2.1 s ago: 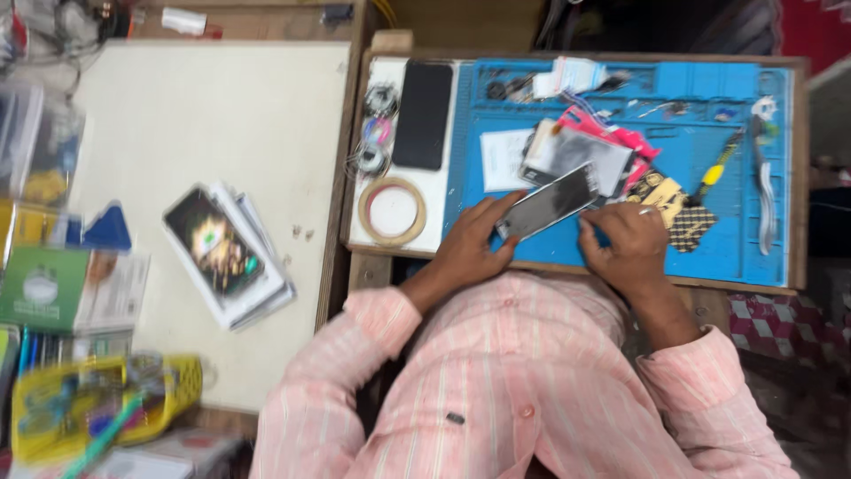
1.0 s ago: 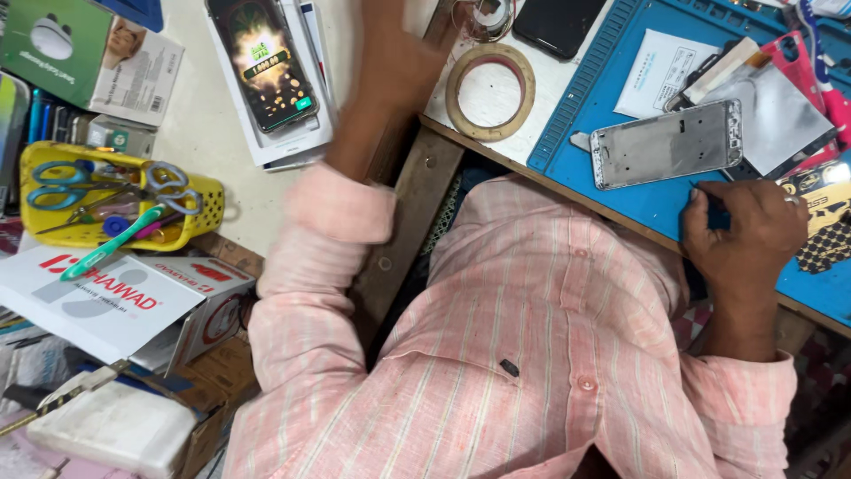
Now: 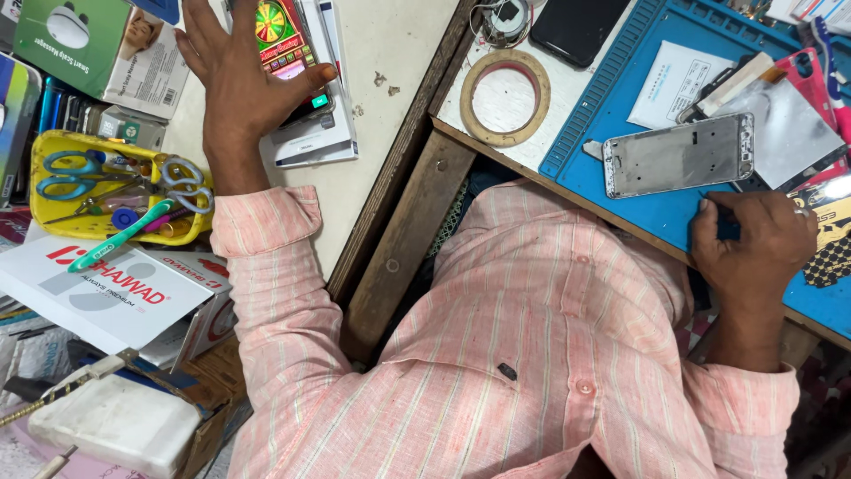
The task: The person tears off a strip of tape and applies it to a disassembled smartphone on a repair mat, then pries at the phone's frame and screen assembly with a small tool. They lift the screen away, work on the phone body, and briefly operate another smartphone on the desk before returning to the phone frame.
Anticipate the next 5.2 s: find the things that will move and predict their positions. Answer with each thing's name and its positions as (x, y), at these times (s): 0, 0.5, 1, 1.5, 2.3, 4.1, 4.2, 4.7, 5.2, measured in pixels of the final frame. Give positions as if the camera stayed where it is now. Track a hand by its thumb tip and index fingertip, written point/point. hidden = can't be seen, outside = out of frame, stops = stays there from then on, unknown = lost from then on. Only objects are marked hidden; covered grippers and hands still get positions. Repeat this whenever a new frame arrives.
left hand: (331, 79)/outside (326, 62)/outside (337, 64)/outside (238, 51)/outside (217, 43)/outside unknown
right hand: (713, 214)/(717, 214) (715, 215)/(718, 214) (715, 216)/(718, 215) (716, 216)/(718, 215) (717, 217)/(721, 217) (664, 273)/(664, 267) (690, 257)/(690, 256) (688, 245)/(692, 249) (692, 247)/(693, 246)

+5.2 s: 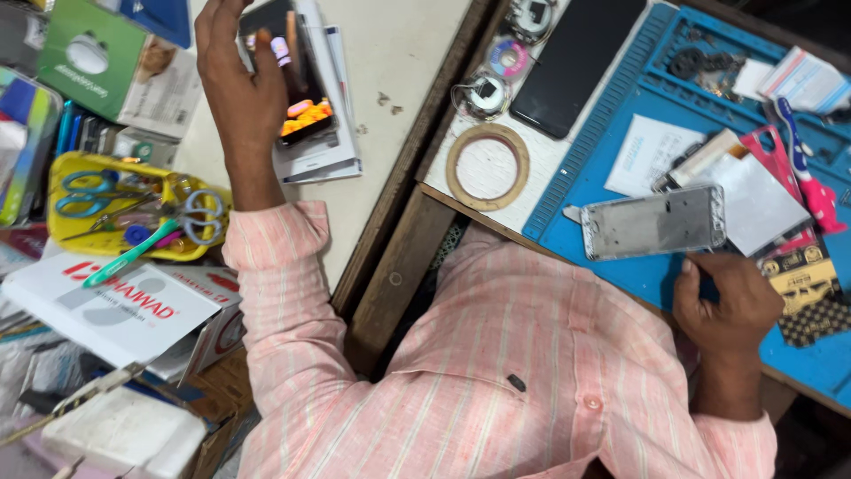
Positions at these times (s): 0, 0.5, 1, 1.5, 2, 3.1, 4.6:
silver metal phone frame: (652, 222) (653, 234) (644, 236) (629, 223) (640, 251) (656, 243) (659, 242)
left hand: (263, 39)/outside (599, 283)/(638, 208) (591, 266)/(618, 210) (581, 251)/(604, 186) (584, 258)/(621, 189) (591, 248)/(639, 181) (600, 232)/(633, 185)
right hand: (695, 262)/(697, 262) (709, 262)/(720, 252) (729, 266)/(737, 255) (710, 264)/(719, 259) (688, 254)/(701, 244) (603, 241)/(602, 235) (649, 208)/(656, 200)

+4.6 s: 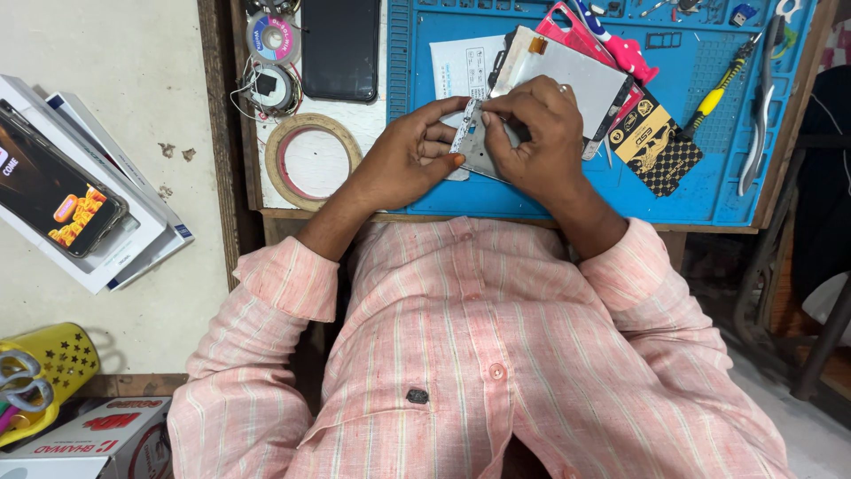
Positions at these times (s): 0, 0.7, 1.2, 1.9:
silver metal phone frame: (512, 146) (510, 144) (513, 126) (505, 127)
left hand: (460, 161)/(468, 100) (460, 162)/(465, 101) (468, 145)/(474, 85) (99, 110)/outside
right hand: (487, 118)/(489, 108) (479, 120)/(477, 111) (476, 123)/(482, 122) (472, 127)/(476, 127)

